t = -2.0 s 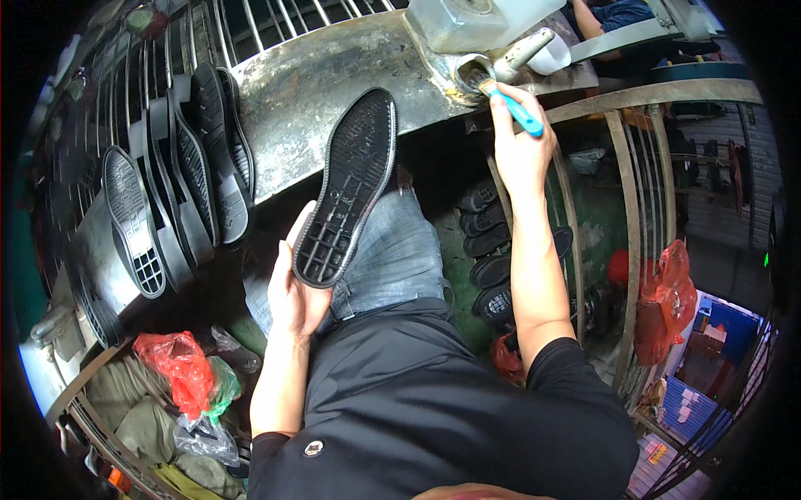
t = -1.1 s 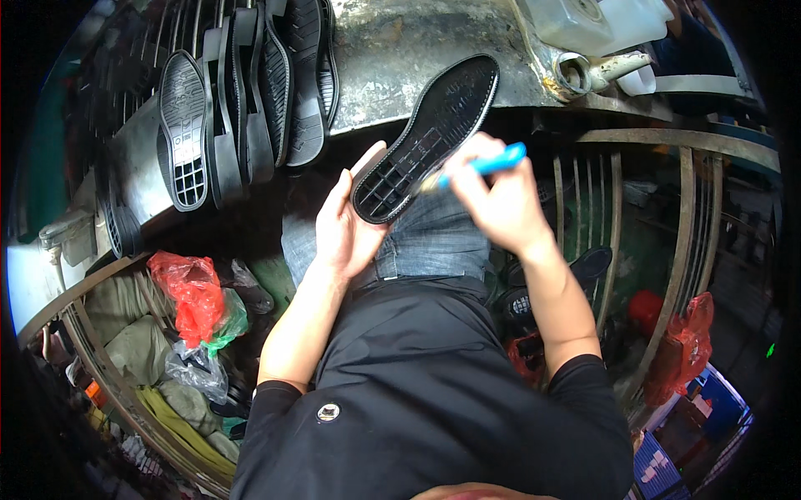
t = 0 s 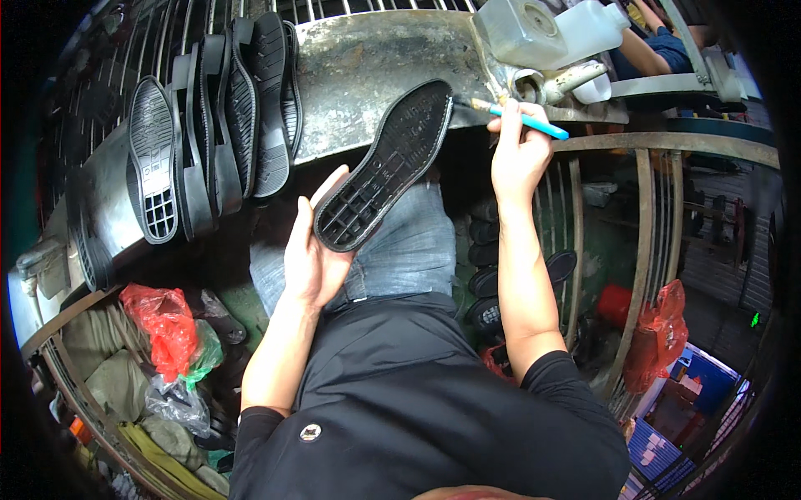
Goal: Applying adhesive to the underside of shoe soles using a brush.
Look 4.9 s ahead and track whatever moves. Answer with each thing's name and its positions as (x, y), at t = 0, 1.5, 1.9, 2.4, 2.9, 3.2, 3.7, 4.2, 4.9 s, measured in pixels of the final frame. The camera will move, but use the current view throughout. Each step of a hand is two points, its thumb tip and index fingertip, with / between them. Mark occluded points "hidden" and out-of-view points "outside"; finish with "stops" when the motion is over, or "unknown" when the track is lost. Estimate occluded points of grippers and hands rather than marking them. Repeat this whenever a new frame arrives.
blue-handled brush: (513, 117) (370, 87) (370, 89) (390, 93) (554, 126) (537, 146) (453, 127) (549, 124) (371, 276)
black rubber shoe sole: (384, 166) (193, 25) (174, 39) stops
black rubber shoe sole: (153, 159) (153, 159) (144, 147) (117, 177) (401, 192) (384, 176) (375, 177) (389, 174) (382, 168)
left hand: (297, 195)/(344, 170) (185, 10)/(192, 28) (175, 150)/(150, 126) (115, 212)/(117, 167) (351, 220)/(356, 183) (313, 207)/(353, 190) (307, 211)/(346, 191) (320, 211)/(350, 181) (303, 202)/(347, 179)
right hand: (498, 102)/(496, 103) (355, 89)/(361, 70) (353, 88)/(359, 70) (367, 90)/(374, 74) (548, 119)/(549, 113) (521, 134)/(515, 125) (444, 123)/(441, 112) (537, 119)/(541, 114) (348, 273)/(354, 247)

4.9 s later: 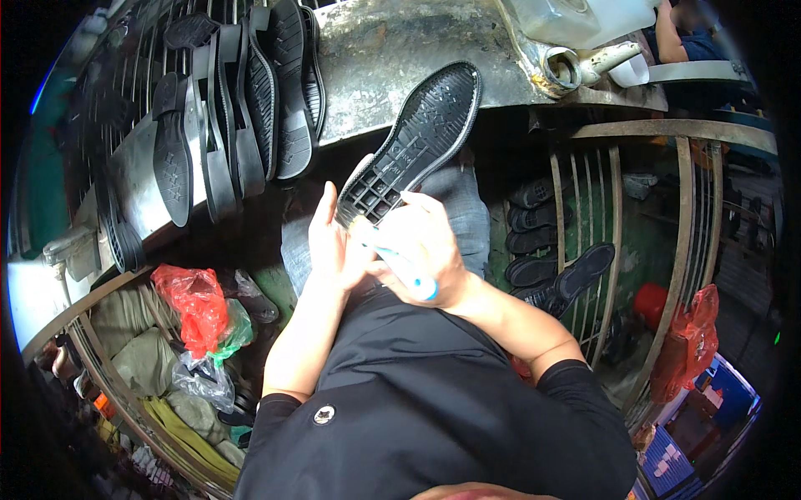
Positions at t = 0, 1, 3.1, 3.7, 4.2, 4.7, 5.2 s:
blue-handled brush: (394, 260) (537, 98) (389, 74) (395, 74) (403, 67) (480, 103) (588, 112)
black rubber shoe sole: (411, 147) (411, 153) (224, 8) stops
black rubber shoe sole: (225, 127) (225, 127) (225, 127) (219, 128) (169, 172) (323, 164) (401, 161)
black rubber shoe sole: (213, 135) (213, 135) (215, 127) (177, 150) stops
left hand: (329, 183)/(374, 159) (318, 180)/(368, 156) (207, 135)/(193, 116) (209, 164)/(197, 136) (184, 193)/(175, 164) (277, 208)/(314, 163) (330, 192)/(373, 174)
right hand: (371, 256)/(377, 229) (531, 86)/(530, 88) (367, 79)/(378, 60) (379, 73)/(387, 57) (391, 67)/(393, 51) (467, 93)/(466, 83) (581, 105)/(582, 95)

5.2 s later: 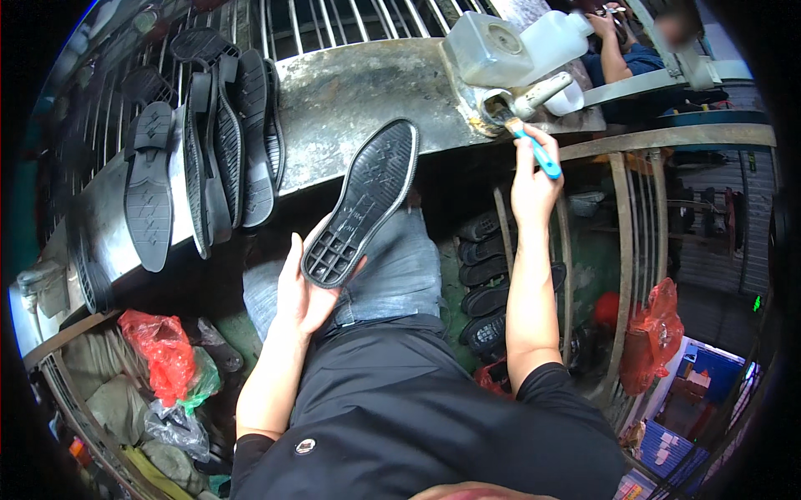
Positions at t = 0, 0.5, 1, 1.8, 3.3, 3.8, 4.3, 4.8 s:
blue-handled brush: (531, 144) (442, 169) (451, 137) (398, 200) (424, 148) (391, 231) (375, 113) (381, 117)
black rubber shoe sole: (362, 204) (357, 203) (360, 204) (358, 196) (357, 198) (347, 189) (263, 30) (234, 20)
left hand: (296, 236)/(335, 217) (285, 239)/(326, 222) (287, 238)/(329, 218) (282, 231)/(324, 209) (282, 225)/(325, 202) (277, 220)/(318, 193) (247, 38)/(246, 30) outside/(263, 1)
right hand: (524, 138)/(524, 129) (443, 158)/(433, 154) (441, 135)/(439, 130) (383, 201)/(387, 183) (424, 146)/(421, 142) (369, 239)/(369, 237) (362, 113)/(369, 101) (365, 114)/(372, 100)

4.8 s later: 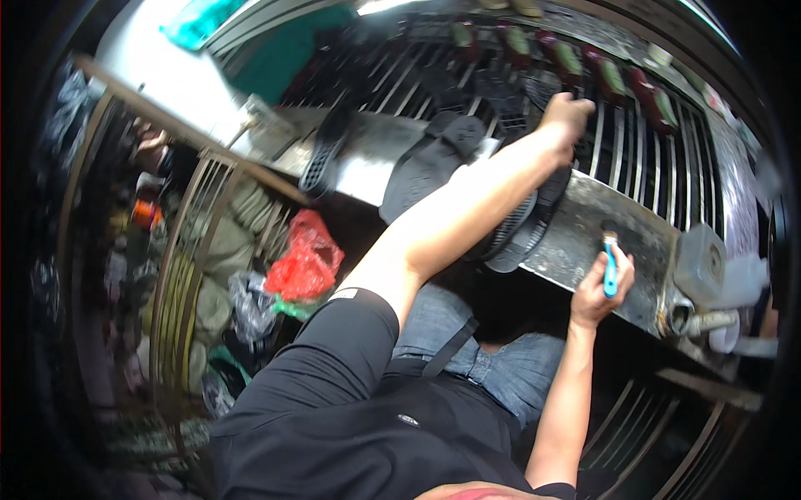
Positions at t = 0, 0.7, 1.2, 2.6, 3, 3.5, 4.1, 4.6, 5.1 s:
blue-handled brush: (611, 262) (611, 256) (622, 282) (621, 338) (674, 353) (522, 348) (625, 317) (652, 322) (510, 345)
black rubber shoe sole: (551, 100) (527, 110) stops
black rubber shoe sole: (487, 198) (487, 198) (491, 202) (556, 312) (558, 303) (560, 302) (561, 308) (557, 303) (555, 289)
left hand: (587, 106)/(577, 101) (451, 186)/(445, 154) (464, 228)/(478, 196) (508, 296)/(540, 300) (499, 280)/(534, 290) (494, 281)/(536, 297) (506, 279)/(537, 286) (501, 274)/(534, 285) (499, 277)/(535, 283)
right hand: (604, 252)/(613, 245) (604, 248)/(613, 242) (617, 274)/(622, 267) (626, 320)/(628, 318) (675, 340)/(675, 338) (505, 346)/(521, 333) (623, 304)/(624, 310) (655, 311)/(651, 310) (493, 345)/(509, 326)

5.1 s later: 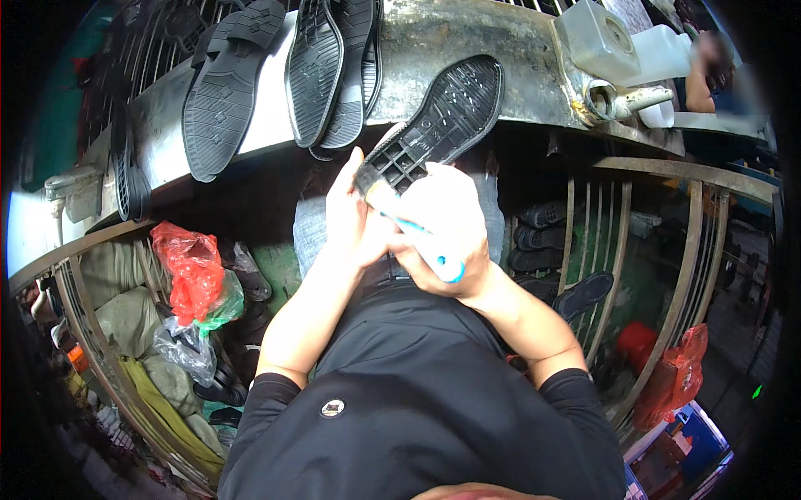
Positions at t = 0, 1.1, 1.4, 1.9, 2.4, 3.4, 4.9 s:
blue-handled brush: (411, 225) (484, 57) (484, 57) (484, 55) (617, 141) (498, 131) (512, 146)
black rubber shoe sole: (432, 129) outside stops
black rubber shoe sole: (313, 69) (313, 69) (313, 69) (232, 28) (398, 96) (434, 154) (445, 145)
left hand: (354, 152)/(403, 135) outside (360, 52)/(328, 5) (196, 79)/(201, 50) (359, 128)/(378, 94) (366, 175)/(402, 157) (357, 153)/(402, 139)
right hand: (390, 237)/(394, 205) (471, 52)/(481, 44) (470, 51)/(478, 43) (474, 51)/(481, 42) (607, 129)/(607, 121) (496, 124)/(496, 115) (498, 139)/(500, 146)

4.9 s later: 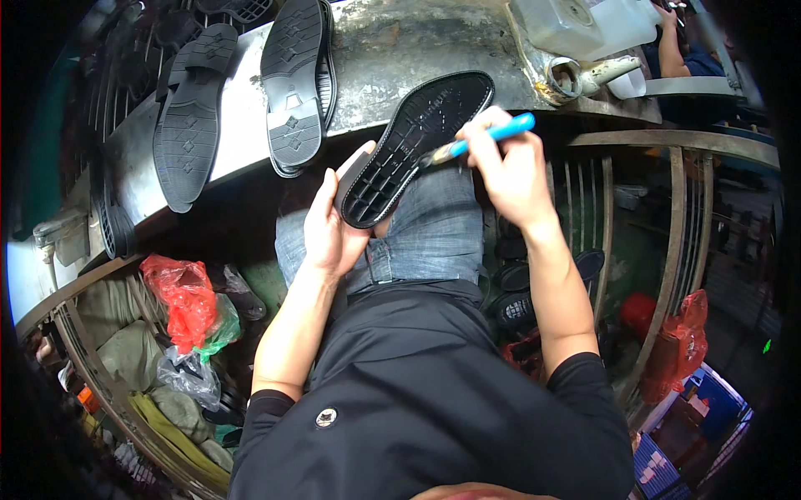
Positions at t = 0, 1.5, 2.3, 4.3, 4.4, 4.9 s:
blue-handled brush: (478, 140) (468, 158) (431, 68) (490, 109) (492, 108) (515, 156)
black rubber shoe sole: (411, 147) (396, 147) outside outside outside hidden
black rubber shoe sole: (293, 81) (293, 81) (293, 81) (405, 150) (406, 149) (428, 154)
left hand: (326, 166)/(370, 146) (309, 155)/(366, 132) outside (332, 185)/(367, 164) (332, 185)/(368, 163) (350, 195)/(387, 162)
right hand: (462, 135)/(466, 141) (447, 157)/(443, 150) (409, 66)/(426, 45) (470, 107)/(468, 101) (469, 109)/(467, 101) (508, 140)/(514, 135)

